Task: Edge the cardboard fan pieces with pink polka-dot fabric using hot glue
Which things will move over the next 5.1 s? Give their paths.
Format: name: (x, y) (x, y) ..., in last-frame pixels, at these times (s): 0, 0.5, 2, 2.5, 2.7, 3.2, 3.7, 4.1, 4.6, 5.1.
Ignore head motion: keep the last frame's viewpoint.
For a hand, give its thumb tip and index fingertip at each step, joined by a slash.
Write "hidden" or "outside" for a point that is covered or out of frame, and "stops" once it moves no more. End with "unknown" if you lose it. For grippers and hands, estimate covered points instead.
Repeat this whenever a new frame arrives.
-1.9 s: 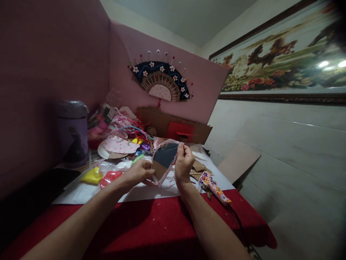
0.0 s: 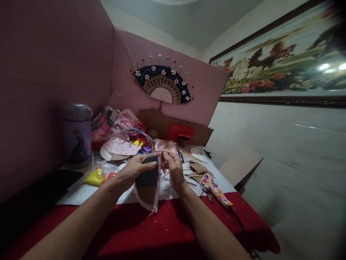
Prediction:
fabric-edged cardboard semicircle: (148, 181) (148, 180) (150, 179) (151, 194) (151, 195) stops
floral hot glue gun: (212, 188) hidden (227, 171) (199, 174) (192, 172) (189, 172) (187, 171) (189, 169) (191, 172) (189, 172)
left hand: (160, 164)/(164, 156) (160, 162)/(161, 155) (161, 163)/(161, 154) (166, 173)/(169, 170) (166, 174)/(168, 175) stops
right hand: (164, 153)/(159, 153) (188, 146)/(184, 148) (226, 171)/(228, 173) (197, 181)/(208, 196) (187, 181)/(192, 190) (182, 180)/(180, 182) (181, 179)/(180, 181) (183, 180)/(189, 187) (185, 184)/(191, 189) (182, 183)/(187, 185)

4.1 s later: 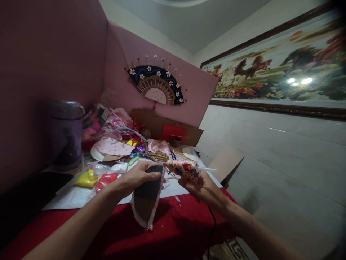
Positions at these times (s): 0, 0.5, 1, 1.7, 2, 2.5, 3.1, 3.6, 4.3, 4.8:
floral hot glue gun: (184, 168) (186, 171) (184, 172) (183, 172) (182, 172) (180, 172) (175, 172) (181, 172) (181, 172) (178, 172)
right hand: (179, 179)/(184, 185) (181, 182)/(186, 187) (178, 182)/(182, 183) (176, 182)/(178, 182) (176, 181)/(180, 184) (173, 181)/(178, 185) (169, 181)/(168, 181) (175, 181)/(174, 181) (175, 180)/(173, 180) (173, 180)/(173, 183)

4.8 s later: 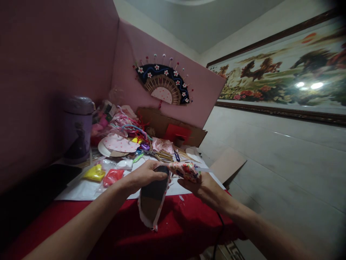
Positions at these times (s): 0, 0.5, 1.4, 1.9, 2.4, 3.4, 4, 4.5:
right hand: (180, 179)/(179, 181) (180, 177)/(180, 181) (183, 179)/(178, 173) (183, 180)/(180, 177) (185, 181)/(185, 183) (181, 179)/(180, 179) (174, 180)/(170, 178) (173, 181)/(176, 186)

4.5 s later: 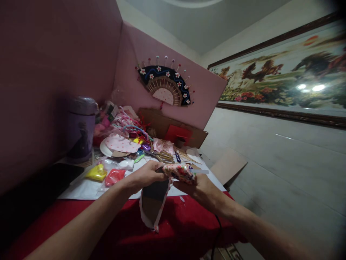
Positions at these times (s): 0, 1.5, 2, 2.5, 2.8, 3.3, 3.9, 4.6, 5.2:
fabric-edged cardboard semicircle: (155, 197) (155, 198) (155, 194) (155, 189) (155, 190) (150, 195) (149, 192) (152, 186) (152, 186)
floral hot glue gun: (180, 172) (189, 169) (200, 158) (200, 171) (201, 176) (205, 180) stops
left hand: (170, 179)/(171, 180) (171, 176)/(172, 178) (169, 174)/(170, 174) (167, 169)/(168, 169) (167, 171)/(169, 171) (166, 174)/(171, 160) (165, 172)/(167, 160) (165, 180)/(172, 169) (164, 180)/(170, 172)
right hand: (175, 182)/(177, 186) (179, 178)/(181, 184) (194, 163)/(200, 179) unknown

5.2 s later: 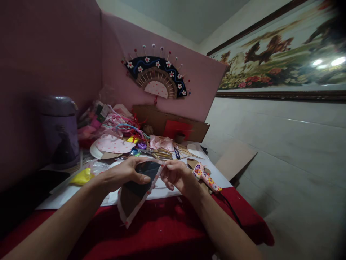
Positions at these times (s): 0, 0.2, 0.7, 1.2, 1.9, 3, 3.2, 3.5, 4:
right hand: (167, 167)/(163, 171) (166, 166)/(163, 169) (165, 165)/(166, 169) (165, 169)/(163, 171) (166, 174)/(154, 172) (161, 166)/(162, 179) (165, 160)/(161, 176) (162, 163)/(160, 177) (166, 161)/(161, 175)

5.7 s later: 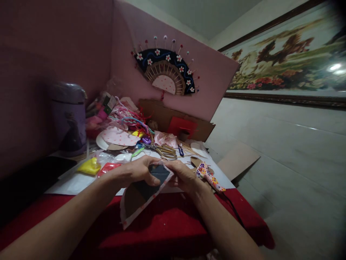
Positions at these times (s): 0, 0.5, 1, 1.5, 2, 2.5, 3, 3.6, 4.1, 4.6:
fabric-edged cardboard semicircle: (143, 192) (147, 181) (158, 144) (150, 150) (151, 152) stops
floral hot glue gun: (209, 176) (209, 176) (209, 176) (209, 176) (209, 176) (203, 171) (205, 169) (212, 164) (214, 165) (224, 163)
left hand: (159, 186)/(169, 175) (161, 162)/(165, 157) (166, 153)/(167, 151) (157, 149)/(160, 146) (159, 153)/(161, 150) (160, 155)/(161, 151) (160, 154)/(160, 151) (162, 156)/(159, 154) stops
right hand: (160, 163)/(161, 171) (167, 168)/(168, 169) (162, 160)/(162, 157) (171, 154)/(167, 162) (167, 156)/(166, 162) (204, 170)/(204, 168) (206, 174)/(207, 167) (210, 167)/(212, 163) (215, 171)/(213, 165) (218, 168)/(218, 164)

